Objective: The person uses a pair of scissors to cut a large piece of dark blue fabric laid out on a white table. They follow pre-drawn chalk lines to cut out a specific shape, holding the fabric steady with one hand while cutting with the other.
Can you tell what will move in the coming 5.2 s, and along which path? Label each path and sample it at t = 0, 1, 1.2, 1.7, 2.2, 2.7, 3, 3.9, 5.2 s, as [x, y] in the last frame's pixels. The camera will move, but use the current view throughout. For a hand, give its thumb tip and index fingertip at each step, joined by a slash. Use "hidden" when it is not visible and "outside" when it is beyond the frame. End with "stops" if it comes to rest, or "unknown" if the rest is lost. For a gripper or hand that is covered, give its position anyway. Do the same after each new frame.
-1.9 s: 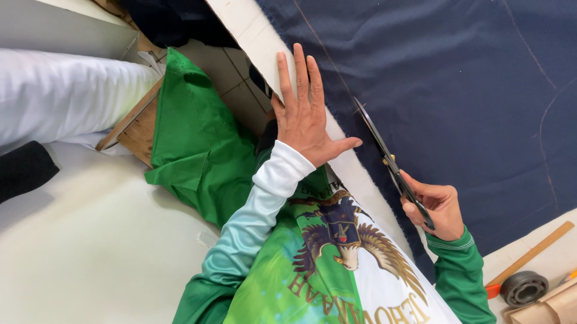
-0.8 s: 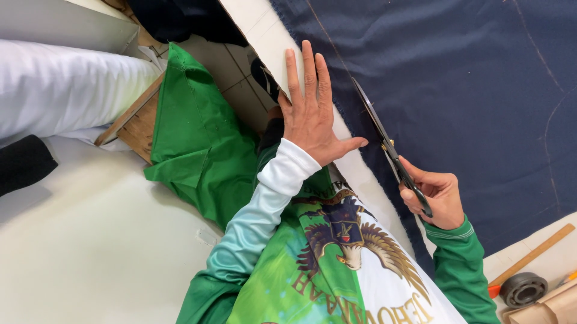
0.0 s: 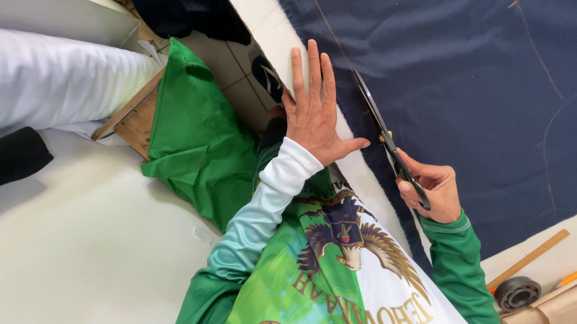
black-handled tailor's scissors: [388, 139] [380, 118] [380, 117] [379, 118] [377, 119] [376, 120] [377, 119] [370, 105] [362, 87]
left hand: [375, 145]/[328, 56] [373, 144]/[328, 55] [373, 144]/[329, 55] [373, 144]/[328, 56] [375, 128]/[320, 47] [342, 67]/outside [335, 71]/outside [334, 71]/outside [335, 71]/outside
right hand: [400, 186]/[398, 151] [393, 167]/[391, 132] [395, 167]/[392, 132] [393, 168]/[391, 133] [394, 170]/[390, 132] [393, 169]/[390, 131] [396, 167]/[390, 130] [387, 157]/[383, 120] [376, 136]/[373, 100]

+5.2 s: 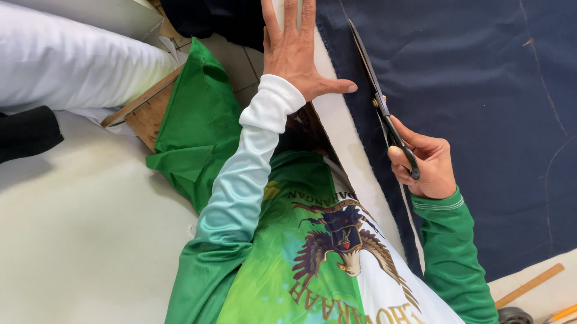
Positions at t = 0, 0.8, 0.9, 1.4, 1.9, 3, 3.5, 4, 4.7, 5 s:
black-handled tailor's scissors: [381, 103] [376, 86] [376, 85] [374, 86] [373, 86] [373, 102] [374, 104] [365, 82] [364, 90] [360, 69]
left hand: [356, 87]/outside [356, 88]/outside [356, 87]/outside [356, 87]/outside [356, 86]/outside outside outside outside [330, 2]/outside outside
right hand: [390, 151]/[390, 117] [387, 139]/[386, 99] [385, 140]/[387, 99] [382, 136]/[384, 101] [381, 136]/[384, 100] [381, 145]/[386, 111] [383, 146]/[386, 117] [372, 126]/[375, 93] [372, 131]/[376, 100] [367, 115]/[372, 83]

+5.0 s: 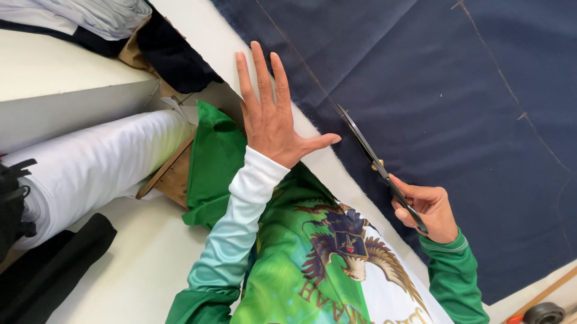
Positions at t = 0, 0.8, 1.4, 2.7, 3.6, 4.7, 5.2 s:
black-handled tailor's scissors: [380, 167] [381, 165] [374, 155] [372, 145] [369, 139] [358, 121] [351, 113]
right hand: [396, 214]/[393, 177] [397, 209]/[394, 174] [396, 202]/[387, 164] [393, 194]/[385, 156] [389, 188]/[382, 150] [379, 171]/[372, 132] [372, 164]/[366, 126]

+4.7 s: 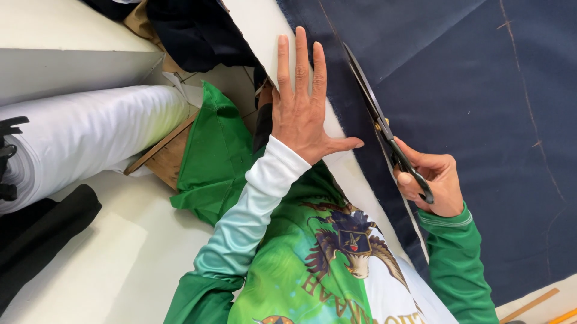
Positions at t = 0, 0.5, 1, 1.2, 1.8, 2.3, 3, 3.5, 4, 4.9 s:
black-handled tailor's scissors: [384, 127] [378, 118] [378, 111] [372, 100] [372, 100] [371, 100] [376, 133] [367, 116] [362, 95] [360, 93]
left hand: [366, 145]/[321, 45] [365, 146]/[320, 46] [365, 146]/[321, 45] [365, 146]/[321, 45] [364, 146]/[320, 46] [364, 144]/[319, 45] [334, 77]/[273, 1] [315, 38]/outside [312, 28]/outside [317, 35]/outside
right hand: [399, 180]/[396, 140] [392, 171]/[390, 132] [393, 164]/[390, 125] [388, 154]/[386, 115] [385, 156]/[385, 116] [384, 155]/[384, 116] [389, 184]/[388, 144] [397, 166]/[382, 128] [386, 144]/[373, 108] [375, 141]/[373, 106]

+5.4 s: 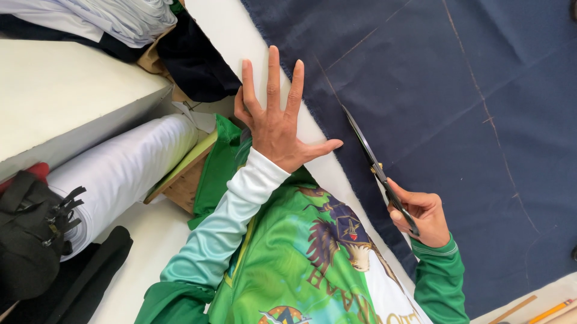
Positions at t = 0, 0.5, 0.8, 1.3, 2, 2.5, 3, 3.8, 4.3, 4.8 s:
black-handled tailor's scissors: [379, 171] [373, 158] [375, 158] [371, 151] [368, 147] [369, 143] [368, 143] [377, 174] [404, 220] [359, 258]
left hand: [350, 142]/[302, 65] [350, 141]/[302, 64] [350, 141]/[302, 64] [349, 141]/[302, 64] [349, 141]/[302, 64] [351, 142]/[302, 63] [349, 141]/[302, 64] [348, 141]/[302, 62] [341, 142]/[293, 71] [295, 195]/[288, 179]
right hand: [392, 214]/[389, 181] [389, 204]/[385, 168] [388, 202]/[386, 167] [385, 196]/[382, 160] [381, 194]/[379, 157] [381, 191]/[379, 155] [381, 192]/[378, 155] [386, 220]/[389, 186] [385, 261]/[401, 235] [339, 297]/[355, 277]

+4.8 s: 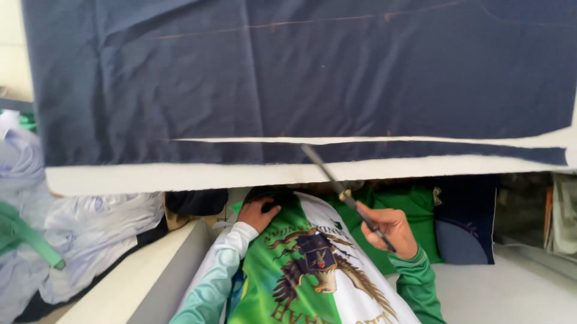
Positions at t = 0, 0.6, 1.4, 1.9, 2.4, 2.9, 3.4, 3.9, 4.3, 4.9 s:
black-handled tailor's scissors: [346, 196] [331, 227] [317, 218] [237, 219] [177, 221] [165, 209] [166, 211] [162, 213] stops
left hand: [281, 205]/[273, 199] [275, 206]/[268, 204] [232, 194]/[234, 191] [141, 196]/[134, 198] [111, 146]/[104, 140] [118, 155]/[110, 140] [119, 156]/[114, 145] stops
right hand: [366, 239]/[360, 211] [360, 256]/[340, 228] [345, 251]/[330, 220] [250, 262]/[251, 227] [165, 270]/[187, 231] [145, 255]/[174, 221] [144, 259]/[172, 225] [138, 261]/[169, 226] [140, 257]/[169, 223] [139, 263]/[168, 229]

